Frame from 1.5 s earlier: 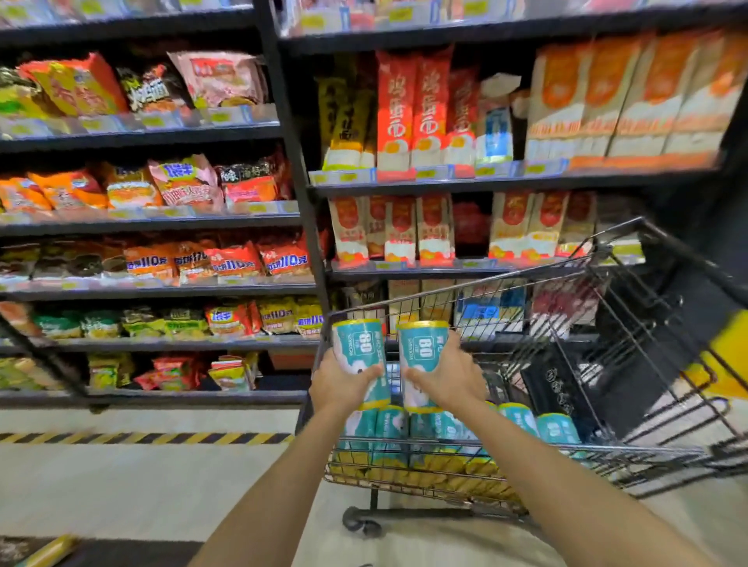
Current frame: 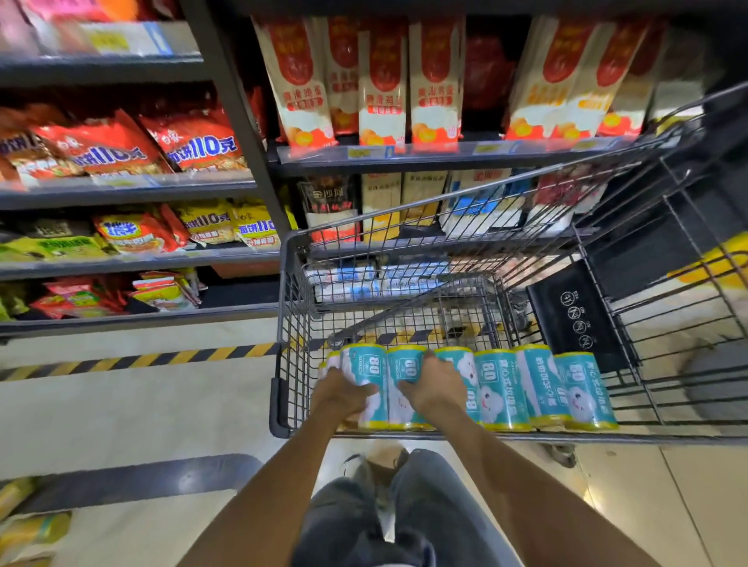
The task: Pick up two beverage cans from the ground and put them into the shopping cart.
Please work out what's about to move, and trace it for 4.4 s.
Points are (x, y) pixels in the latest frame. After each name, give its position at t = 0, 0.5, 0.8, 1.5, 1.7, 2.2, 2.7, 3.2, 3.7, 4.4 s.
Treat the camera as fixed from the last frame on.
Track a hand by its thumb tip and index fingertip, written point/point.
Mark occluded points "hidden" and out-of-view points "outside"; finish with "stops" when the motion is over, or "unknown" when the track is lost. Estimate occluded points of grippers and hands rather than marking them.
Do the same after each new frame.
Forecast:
left hand: (377, 383)/(349, 380) (334, 323)/(269, 289) (228, 479)/(92, 487) unknown
right hand: (404, 377)/(425, 361) (368, 302)/(372, 247) (257, 449)/(220, 370) outside outside outside outside outside outside outside

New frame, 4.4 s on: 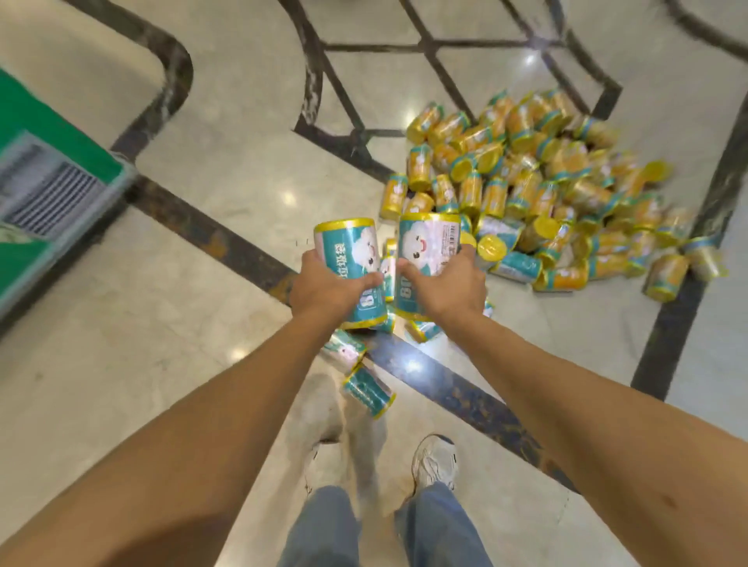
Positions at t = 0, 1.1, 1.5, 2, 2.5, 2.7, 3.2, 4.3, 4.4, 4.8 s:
teal can with yellow rims: (351, 269) hidden hidden hidden outside outside outside outside stops

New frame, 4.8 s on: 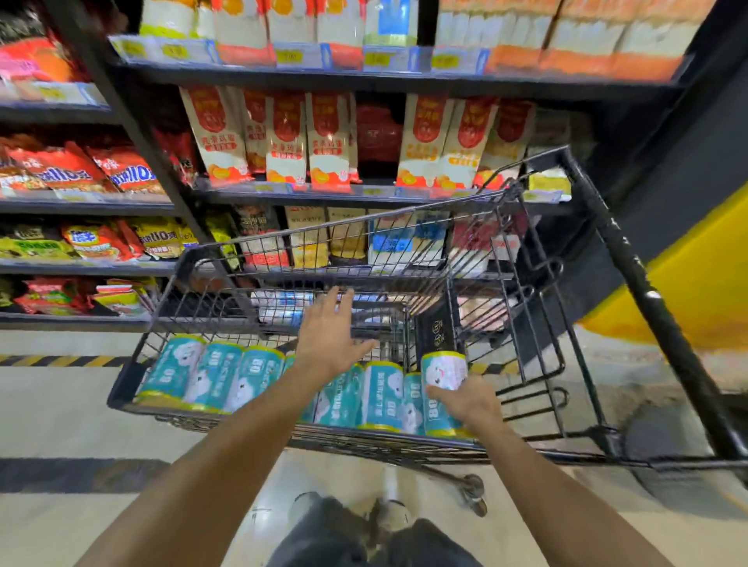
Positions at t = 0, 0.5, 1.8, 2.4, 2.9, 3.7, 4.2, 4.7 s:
left hand: (377, 333)/(348, 281) (373, 337)/(348, 286) outside unknown
right hand: (425, 385)/(460, 391) (421, 389)/(452, 403) outside outside outside outside outside outside

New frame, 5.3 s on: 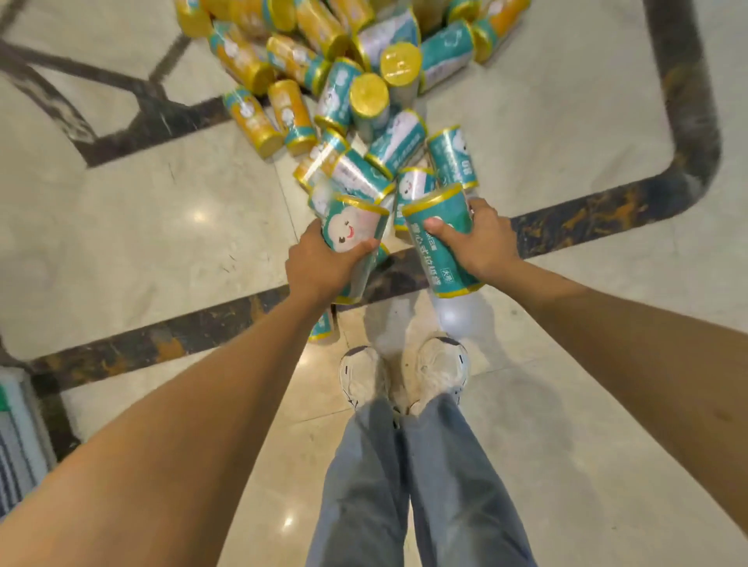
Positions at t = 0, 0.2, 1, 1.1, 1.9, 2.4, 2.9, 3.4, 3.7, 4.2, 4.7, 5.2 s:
teal can with yellow rims: (351, 243) (362, 88) hidden hidden hidden hidden hidden hidden hidden hidden hidden hidden
teal can with yellow rims: (444, 241) (518, 78) hidden hidden hidden hidden hidden hidden hidden hidden hidden hidden
left hand: (374, 226)/(338, 215) (426, 4)/(346, 20) unknown
right hand: (428, 206)/(457, 201) outside unknown

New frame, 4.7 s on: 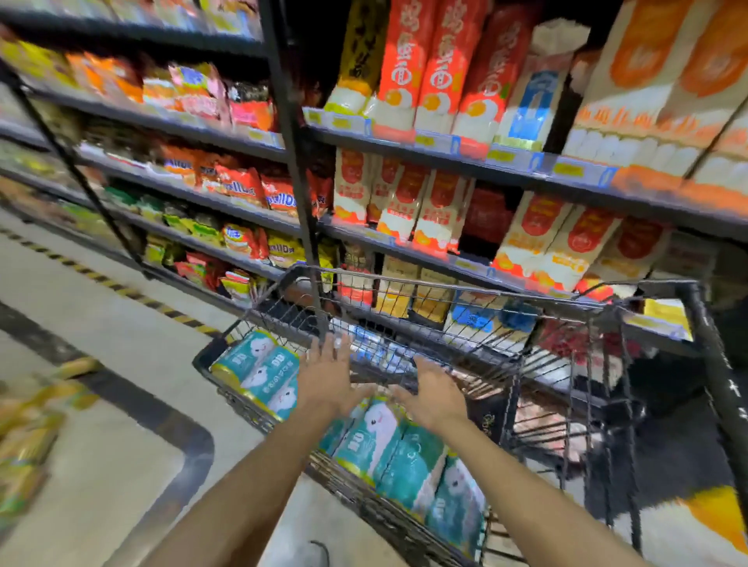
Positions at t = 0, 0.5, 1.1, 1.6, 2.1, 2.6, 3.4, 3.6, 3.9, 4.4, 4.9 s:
left hand: (378, 377)/(342, 324) (164, 481)/(78, 458) outside outside outside outside outside outside outside outside outside
right hand: (390, 379)/(418, 348) (196, 448)/(211, 380) outside outside outside outside outside outside/(8, 566) outside outside outside

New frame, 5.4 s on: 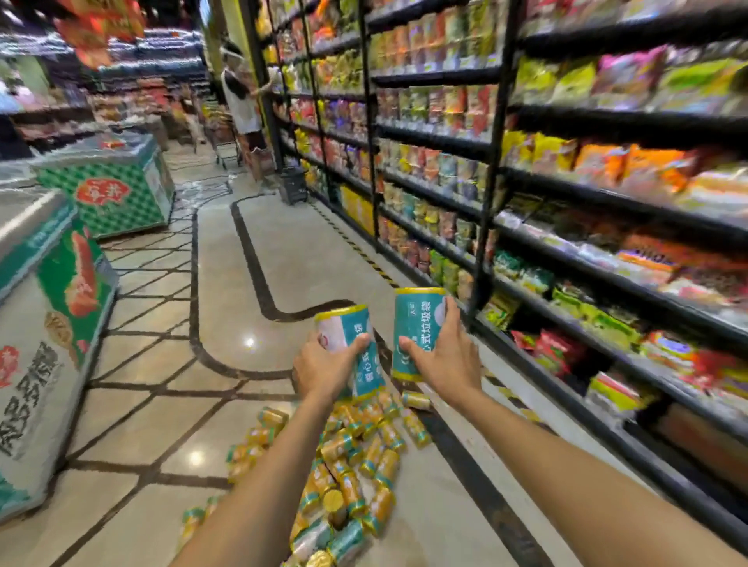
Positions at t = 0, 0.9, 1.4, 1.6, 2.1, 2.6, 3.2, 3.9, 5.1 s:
teal can with yellow rims: (349, 351) outside outside outside outside outside outside hidden hidden
teal can with yellow rims: (420, 333) hidden hidden outside outside outside outside hidden hidden
left hand: (366, 329)/(338, 343) outside outside outside outside outside outside outside outside

